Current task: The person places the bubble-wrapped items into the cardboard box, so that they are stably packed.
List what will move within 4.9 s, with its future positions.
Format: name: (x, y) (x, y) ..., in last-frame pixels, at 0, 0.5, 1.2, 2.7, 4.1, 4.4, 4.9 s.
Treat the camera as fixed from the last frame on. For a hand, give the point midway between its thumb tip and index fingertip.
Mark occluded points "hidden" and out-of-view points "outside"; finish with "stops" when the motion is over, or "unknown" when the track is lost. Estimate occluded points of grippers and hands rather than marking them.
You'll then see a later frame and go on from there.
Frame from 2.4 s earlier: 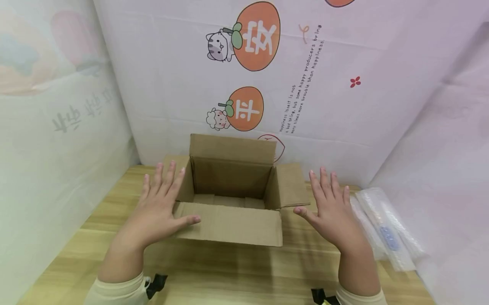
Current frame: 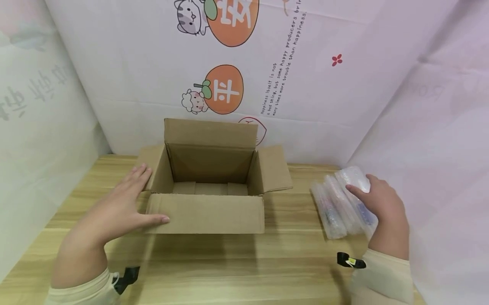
bubble-wrapped item with blue label: (364, 202) (362, 202) (360, 203) (331, 148) (227, 129) (209, 140) (201, 157)
right hand: (362, 181) (360, 189) (364, 189) (329, 132) (221, 123) (204, 137) (195, 155)

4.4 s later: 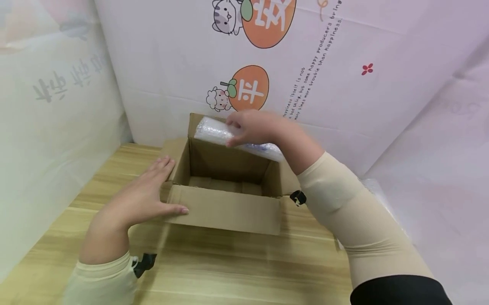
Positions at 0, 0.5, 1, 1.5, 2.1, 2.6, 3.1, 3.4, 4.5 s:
bubble-wrapped item with blue label: (238, 140) (227, 156) (223, 172) (223, 189) hidden hidden hidden hidden hidden
right hand: (231, 136) (220, 152) (215, 170) (214, 171) (223, 151) (259, 140) (314, 133) (342, 136) (387, 189)

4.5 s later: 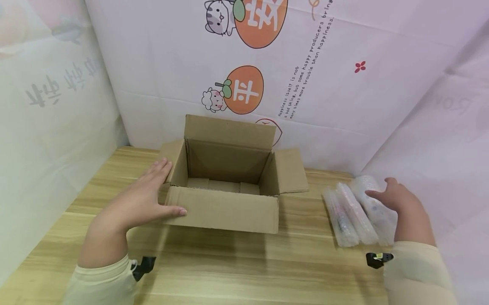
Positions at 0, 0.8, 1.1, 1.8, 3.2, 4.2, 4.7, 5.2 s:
thick white bubble-wrapped item: (378, 209) (374, 207) (375, 207) (379, 194) (333, 143) (275, 125) (247, 129) (230, 140)
right hand: (383, 185) (379, 199) (382, 201) (385, 180) (338, 133) (284, 120) (255, 125) (235, 137)

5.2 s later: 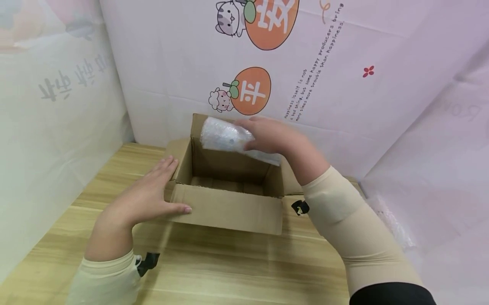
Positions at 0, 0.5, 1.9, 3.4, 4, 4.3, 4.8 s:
thick white bubble-wrapped item: (238, 141) (231, 158) (232, 184) stops
right hand: (242, 137) (232, 152) (276, 132) (374, 183) (367, 207) (364, 209) (368, 202)

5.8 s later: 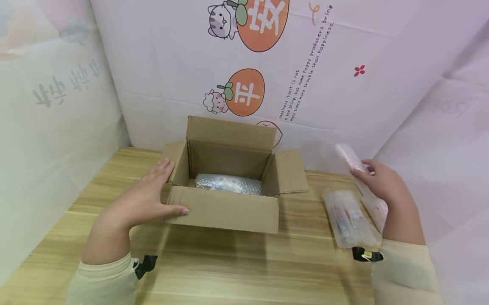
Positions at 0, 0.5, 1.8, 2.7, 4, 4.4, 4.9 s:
slim pink bubble-wrapped item: (363, 180) (346, 155) (268, 132) (234, 153) (226, 188) stops
right hand: (361, 165) (344, 144) (269, 129) (235, 152) (258, 144) (285, 136) (323, 141)

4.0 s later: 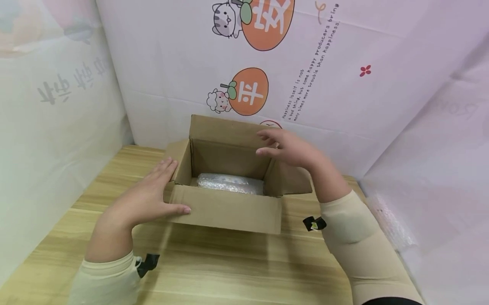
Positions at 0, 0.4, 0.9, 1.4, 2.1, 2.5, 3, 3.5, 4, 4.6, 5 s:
slim bubble-wrapped item with dark print: (343, 221) (343, 221) (343, 221) (343, 221) (343, 221) (343, 221) (338, 221) (339, 218) (350, 206) (350, 176) (343, 159)
right hand: (261, 144) (288, 137) (327, 141) (357, 165) (352, 197) (347, 206) (341, 210) (343, 206) (350, 190) (348, 163) (340, 149)

